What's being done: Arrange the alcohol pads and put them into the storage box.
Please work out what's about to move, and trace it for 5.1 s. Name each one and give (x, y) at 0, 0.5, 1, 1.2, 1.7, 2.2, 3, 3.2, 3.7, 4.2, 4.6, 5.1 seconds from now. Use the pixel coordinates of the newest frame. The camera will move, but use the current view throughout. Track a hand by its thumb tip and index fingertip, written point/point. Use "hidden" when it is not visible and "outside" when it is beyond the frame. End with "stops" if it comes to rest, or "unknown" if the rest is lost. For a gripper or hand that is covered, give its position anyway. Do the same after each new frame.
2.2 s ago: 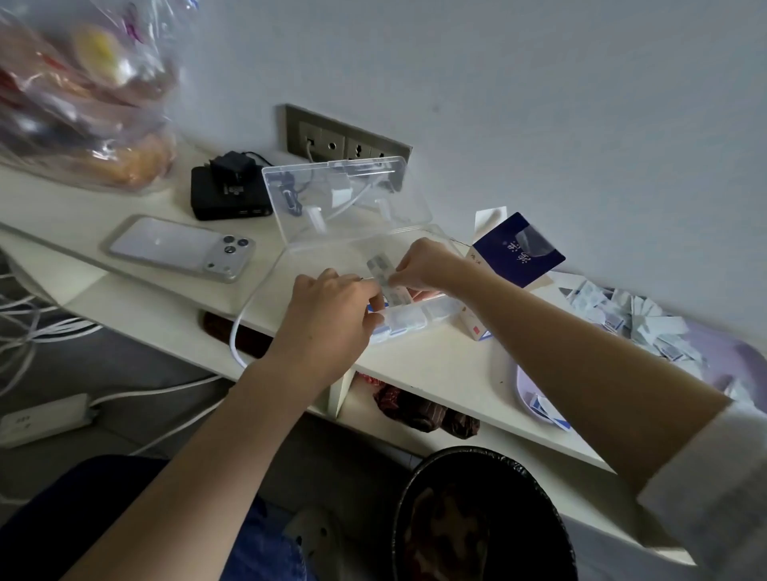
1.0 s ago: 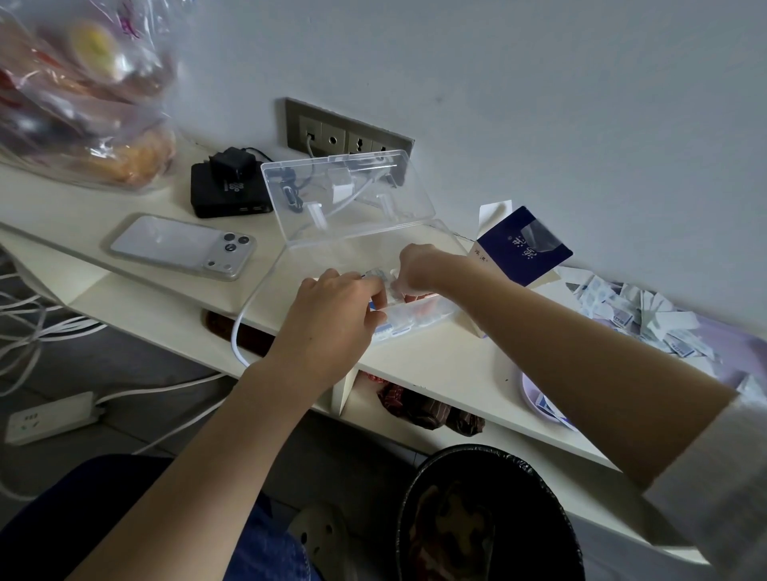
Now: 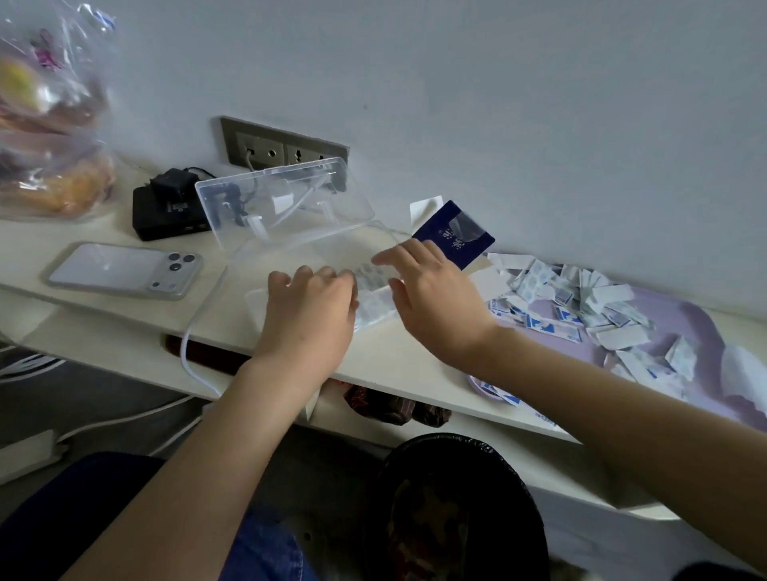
stack of blue-and-white alcohol pads: hidden hidden hidden hidden (592, 365) (593, 374) (573, 379) (574, 376) (579, 368) (568, 370) (560, 376) (571, 351)
left hand: (353, 283)/(353, 281) (503, 336)/(498, 328) (546, 410)/(532, 367) (546, 416)/(537, 382) (569, 364)/(564, 359) (586, 370)/(579, 338) (567, 389)/(557, 347) (576, 389)/(555, 349) (552, 381)/(544, 339) (559, 379)/(545, 334) (548, 389)/(532, 359) (562, 336)/(555, 333)
right hand: (397, 277)/(377, 258) (563, 356)/(554, 327) (600, 374)/(620, 340) (591, 375)/(591, 337) (612, 395)/(619, 343) (633, 353)/(605, 319) (566, 411)/(557, 345) (568, 389)/(558, 345) (603, 332)/(588, 330) (564, 371)/(551, 333) (560, 376)/(543, 342) (576, 343)/(570, 326)

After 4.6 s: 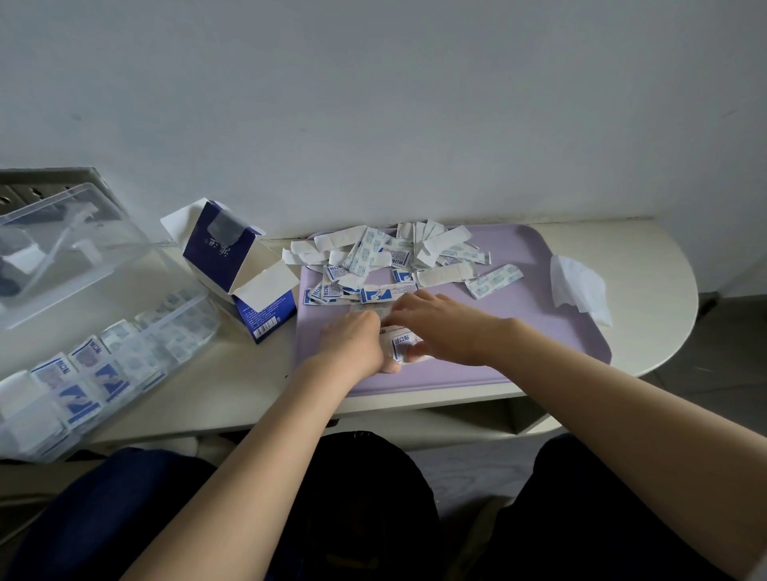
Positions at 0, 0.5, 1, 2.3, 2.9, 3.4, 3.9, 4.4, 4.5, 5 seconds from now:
stack of blue-and-white alcohol pads: (400, 344) (399, 317) (401, 331) (393, 332) (384, 341) (384, 346) (341, 366) (258, 371) (223, 359) (77, 314)
left hand: (391, 362)/(376, 335) (384, 306)/(383, 303) (402, 323)/(382, 316) (356, 337)/(363, 322) (353, 351)/(352, 331) (360, 354)/(363, 338) (318, 371)/(323, 361) (224, 357)/(221, 368) (197, 344)/(189, 362) (49, 342)/(6, 309)
right hand: (395, 346)/(376, 315) (398, 309)/(392, 292) (392, 324)/(394, 305) (411, 333)/(404, 318) (411, 346)/(398, 330) (403, 348)/(382, 336) (359, 371)/(340, 359) (283, 370)/(292, 376) (247, 354)/(246, 353) (107, 304)/(133, 316)

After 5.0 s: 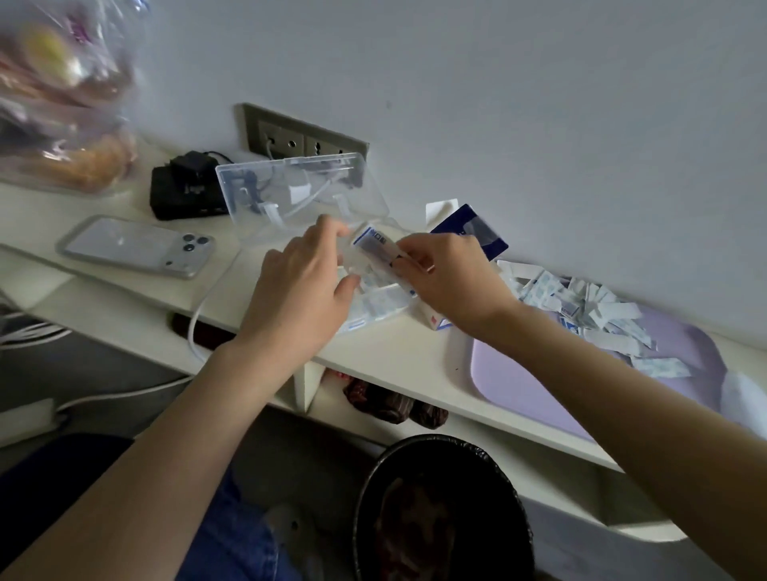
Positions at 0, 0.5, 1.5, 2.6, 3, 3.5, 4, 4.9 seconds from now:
stack of blue-and-white alcohol pads: (381, 254) (369, 266) (362, 281) (365, 282) (372, 290) stops
stack of white alcohol pads: (561, 360) (561, 360) (561, 360) (561, 360) (561, 360) (561, 360) (533, 349) (534, 356)
left hand: (357, 267)/(344, 232) (331, 288)/(336, 288) (336, 287)/(338, 287) (335, 283)/(340, 287) (356, 283)/(358, 274) (493, 341)/(492, 330) (522, 354)/(521, 321) (527, 357)/(527, 345)
right hand: (397, 255)/(403, 271) (383, 265)/(393, 264) (360, 284)/(377, 268) (368, 265)/(381, 267) (409, 275)/(393, 267) (550, 359)/(543, 330) (544, 354)/(544, 338) (553, 372)/(540, 351)

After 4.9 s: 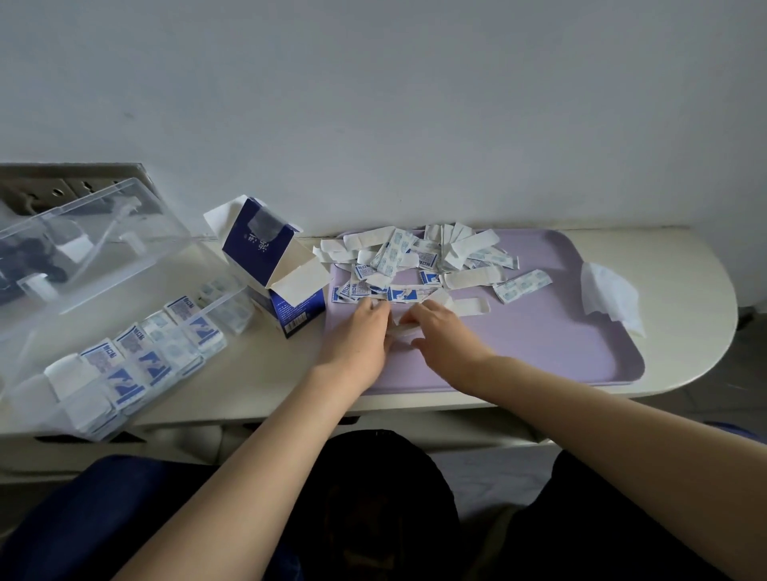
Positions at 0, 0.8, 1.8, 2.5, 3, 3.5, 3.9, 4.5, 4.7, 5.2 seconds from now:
clear plastic storage box: (114, 308) (114, 308) (114, 308) (114, 308) (111, 300) (102, 305) (96, 305) (90, 307) stops
stack of white alcohol pads: (404, 321) (406, 319) (315, 354) (184, 284) (192, 270) (184, 296) (190, 311) (191, 321) (190, 321) (198, 322)
left hand: (386, 329)/(387, 316) (381, 338)/(387, 318) (295, 363)/(303, 354) (162, 279)/(168, 289) (184, 321)/(157, 289) (133, 340)/(134, 349) (137, 337)/(137, 346) stops
right hand: (417, 334)/(402, 316) (414, 312)/(405, 310) (324, 347)/(314, 335) (193, 275)/(187, 257) (195, 261)/(208, 262) (194, 277)/(184, 280) (192, 296)/(193, 291) (186, 308)/(186, 328) (186, 321)/(185, 328) (187, 313)/(186, 319)

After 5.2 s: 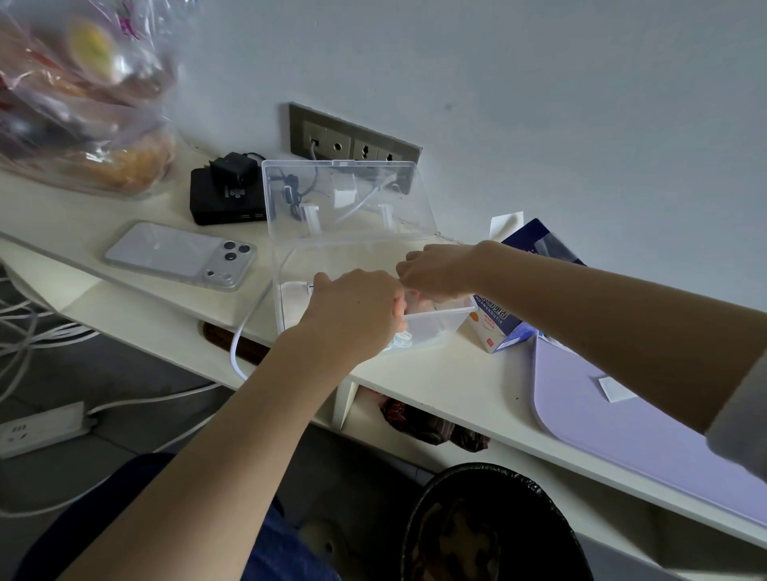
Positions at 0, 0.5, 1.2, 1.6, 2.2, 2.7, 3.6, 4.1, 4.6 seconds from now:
stack of blue-and-white alcohol pads: hidden hidden hidden hidden hidden hidden (598, 351) (598, 358) (606, 386)
single white alcohol pad: (617, 388) (617, 388) (617, 388) (617, 388) (617, 388) (617, 388) (617, 388) (617, 388) (590, 427)
left hand: (406, 304)/(398, 307) (406, 304)/(394, 307) (407, 302)/(397, 308) (405, 299)/(403, 310) (408, 299)/(405, 309) (427, 304)/(410, 305) (570, 365)/(581, 320) (588, 356)/(574, 325) (606, 408)/(602, 369)
right hand: (416, 293)/(403, 296) (426, 286)/(418, 294) (408, 304)/(401, 286) (416, 292)/(414, 300) (409, 300)/(412, 309) (451, 273)/(442, 257) (614, 367)/(601, 339) (593, 369)/(595, 346) (613, 404)/(605, 373)

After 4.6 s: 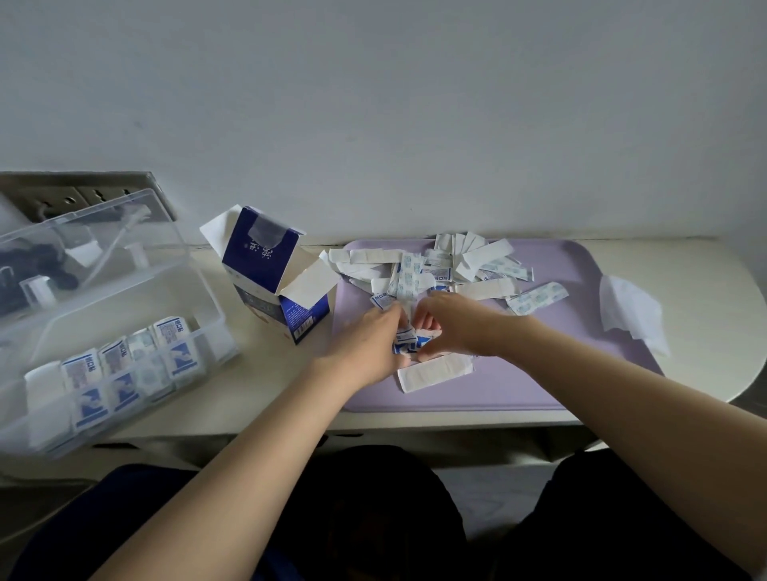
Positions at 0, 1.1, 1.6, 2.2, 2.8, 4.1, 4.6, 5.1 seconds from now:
stack of blue-and-white alcohol pads: (410, 335) (414, 304) (418, 363) (425, 388) (419, 354) (386, 347) (321, 341) (165, 333)
single white alcohol pad: (435, 373) (412, 388) stops
left hand: (413, 357)/(406, 320) (385, 304)/(386, 278) (422, 340)/(423, 321) (403, 388)/(396, 357) (411, 354)/(403, 347) (344, 350)/(372, 347) (265, 341)/(295, 316) (96, 302)/(93, 302)
right hand: (413, 352)/(410, 323) (429, 315)/(457, 312) (435, 395)/(424, 359) (438, 388)/(449, 357) (426, 356)/(425, 339) (403, 350)/(398, 344) (334, 348)/(339, 346) (159, 314)/(192, 324)

